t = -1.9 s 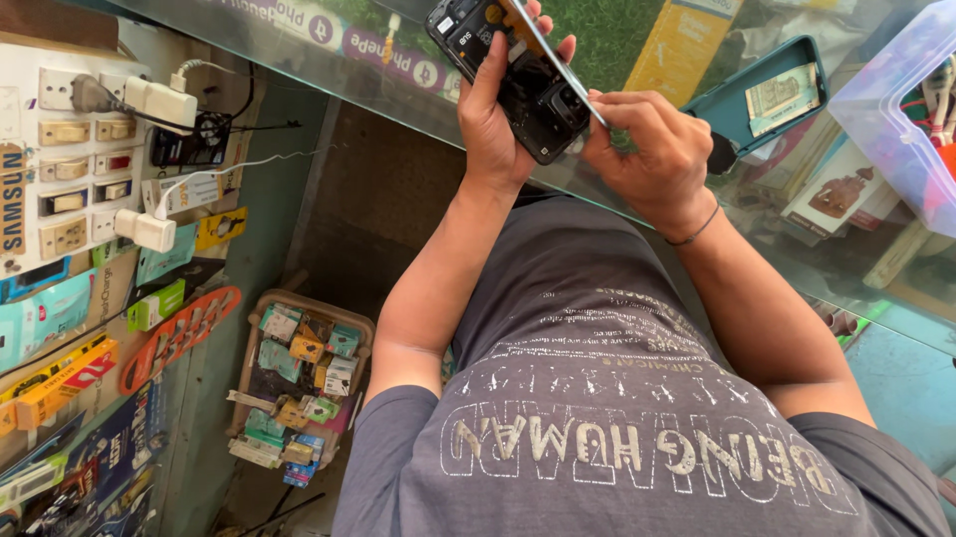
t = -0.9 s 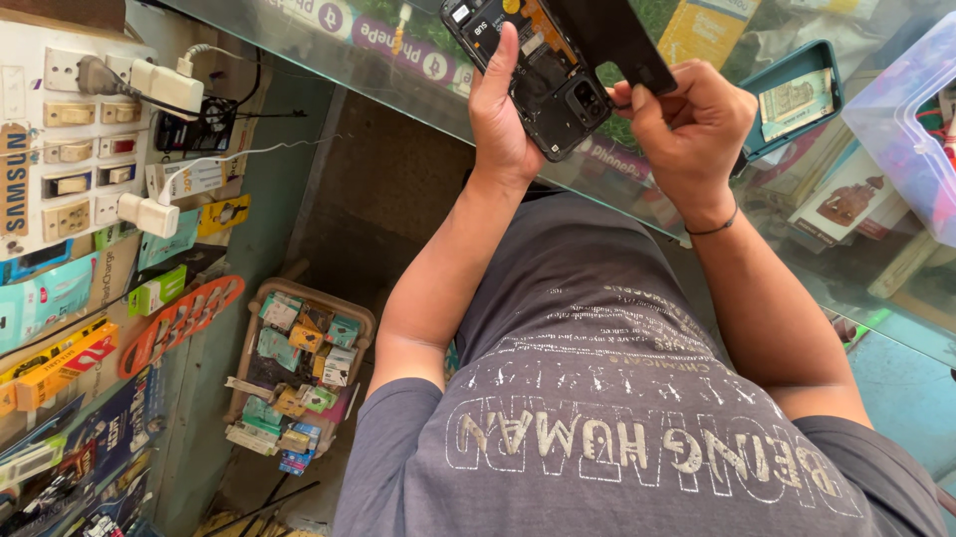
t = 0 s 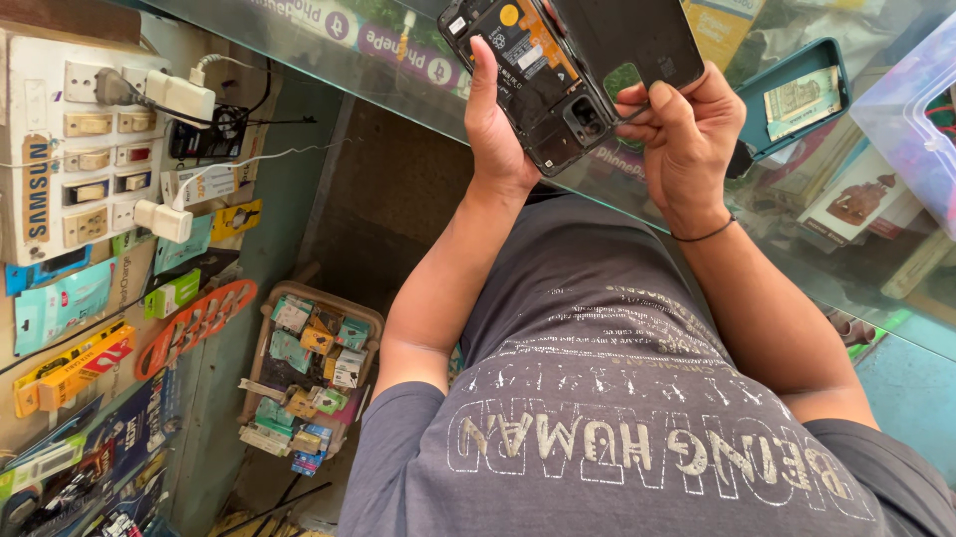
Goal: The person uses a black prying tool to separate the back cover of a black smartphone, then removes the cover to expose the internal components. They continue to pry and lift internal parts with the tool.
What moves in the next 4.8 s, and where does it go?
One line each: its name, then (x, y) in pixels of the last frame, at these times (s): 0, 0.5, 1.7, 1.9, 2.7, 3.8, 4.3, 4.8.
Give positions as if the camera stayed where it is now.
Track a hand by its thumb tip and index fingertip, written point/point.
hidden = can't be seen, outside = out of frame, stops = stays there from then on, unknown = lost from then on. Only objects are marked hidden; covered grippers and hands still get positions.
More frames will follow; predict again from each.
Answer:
black smartphone: (529, 79) (527, 77) (521, 65) (518, 66) (492, 57) (553, 82) (548, 93) (547, 96)
black phone back cover: (633, 27) (637, 19) outside outside outside stops
left hand: (469, 44)/(542, 18) (463, 45)/(538, 14) (414, 62)/outside (406, 65)/outside (386, 60)/outside (466, 60)/(591, 69) (461, 88)/(575, 82) (462, 92)/(575, 83)
right hand: (662, 82)/(660, 84) (665, 84)/(655, 80) (670, 70)/(657, 64) (683, 62)/(673, 63) (652, 29)/outside (589, 59)/outside (604, 118)/(579, 81) (607, 116)/(572, 68)

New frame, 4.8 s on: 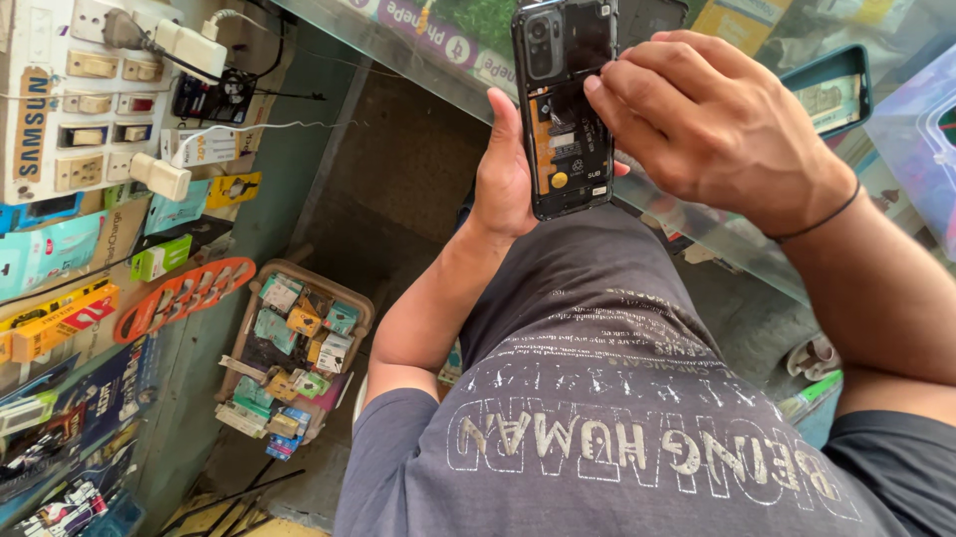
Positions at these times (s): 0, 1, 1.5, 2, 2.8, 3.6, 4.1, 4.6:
black smartphone: (566, 107) (581, 114) (583, 119) (580, 117) (580, 112) (605, 73) (629, 50) (599, 20)
left hand: (486, 94)/(594, 97) (574, 138)/(617, 103) (563, 172)/(619, 101) (565, 152)/(618, 103) (571, 146)/(617, 100) (578, 115)/(642, 61) (528, 4)/(664, 43) outside
right hand: (623, 134)/(597, 86) (643, 57)/(652, 41) (650, 56)/(661, 40) (649, 51)/(661, 36) (648, 42)/(664, 26) (678, 15)/outside (703, 2)/outside (649, 1)/outside

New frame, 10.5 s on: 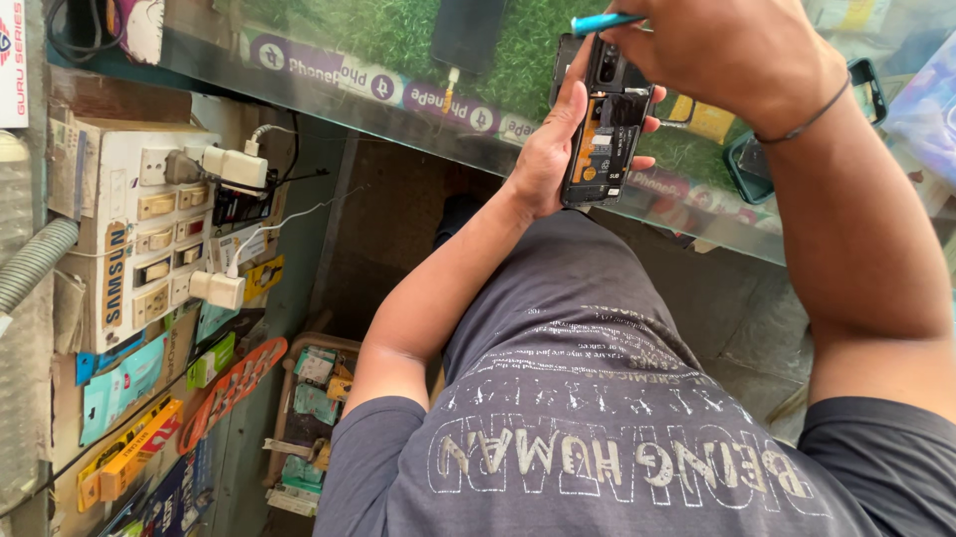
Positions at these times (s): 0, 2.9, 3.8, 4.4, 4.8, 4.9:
black smartphone: (603, 119) (596, 121) (590, 104) stops
blue screwdriver: (605, 22) outside outside outside outside outside
left hand: (577, 69)/(612, 15) (547, 78)/(579, 22) (535, 65)/(566, 5) (545, 67)/(572, 9) (548, 64)/(578, 11) (550, 62)/(589, 19)
right hand: (611, 36)/(620, 21) outside outside outside (567, 9)/outside (557, 0)/outside

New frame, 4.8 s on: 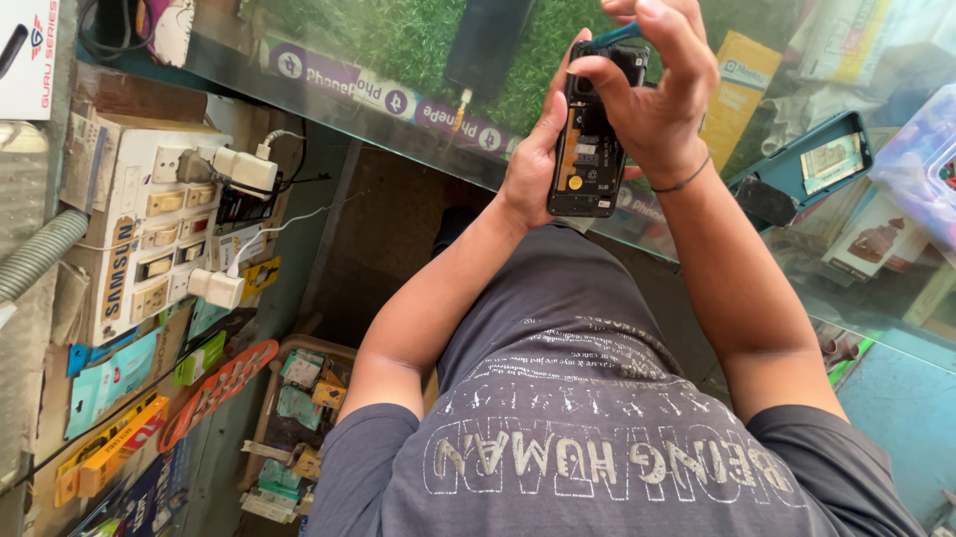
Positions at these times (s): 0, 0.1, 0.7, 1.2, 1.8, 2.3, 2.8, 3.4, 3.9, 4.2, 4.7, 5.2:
blue screwdriver: (615, 34) (615, 34) (609, 27) (626, 22) (626, 10) (614, 17) (617, 14) stops
left hand: (551, 89)/(581, 41) (553, 87)/(591, 49) (555, 86)/(585, 42) (551, 89)/(581, 41) (560, 84)/(618, 79) (562, 80)/(618, 73) (557, 79)/(619, 69) (552, 81)/(613, 71) (550, 85)/(602, 64) (552, 83)/(601, 62) (550, 83)/(604, 60) (555, 79)/(597, 54)
right hand: (573, 41)/(648, 1) (564, 32)/outside (572, 29)/outside (592, 39)/outside (584, 24)/outside (596, 10)/outside (596, 12)/outside (604, 5)/outside (592, 19)/outside (595, 15)/outside (586, 28)/outside (596, 8)/outside

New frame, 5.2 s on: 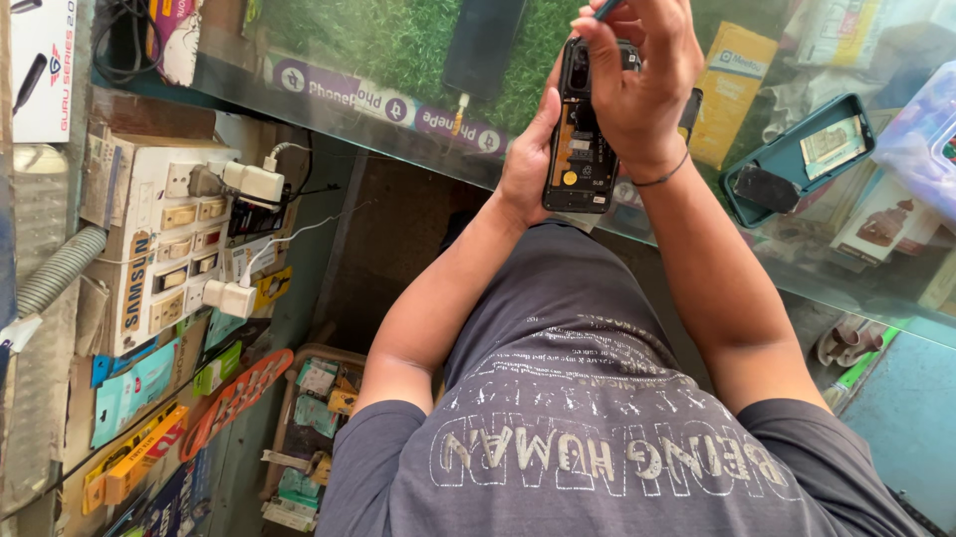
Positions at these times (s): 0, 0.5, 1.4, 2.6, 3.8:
blue screwdriver: (605, 10) (604, 25) (657, 21) (625, 24) (609, 23)
left hand: (549, 83)/(590, 56) (541, 87)/(569, 36) (542, 87)/(571, 37) (537, 86)/(569, 39) (533, 88)/(563, 38)
right hand: (583, 13)/outside (616, 8)/outside (620, 16)/outside (606, 29)/outside (605, 14)/outside

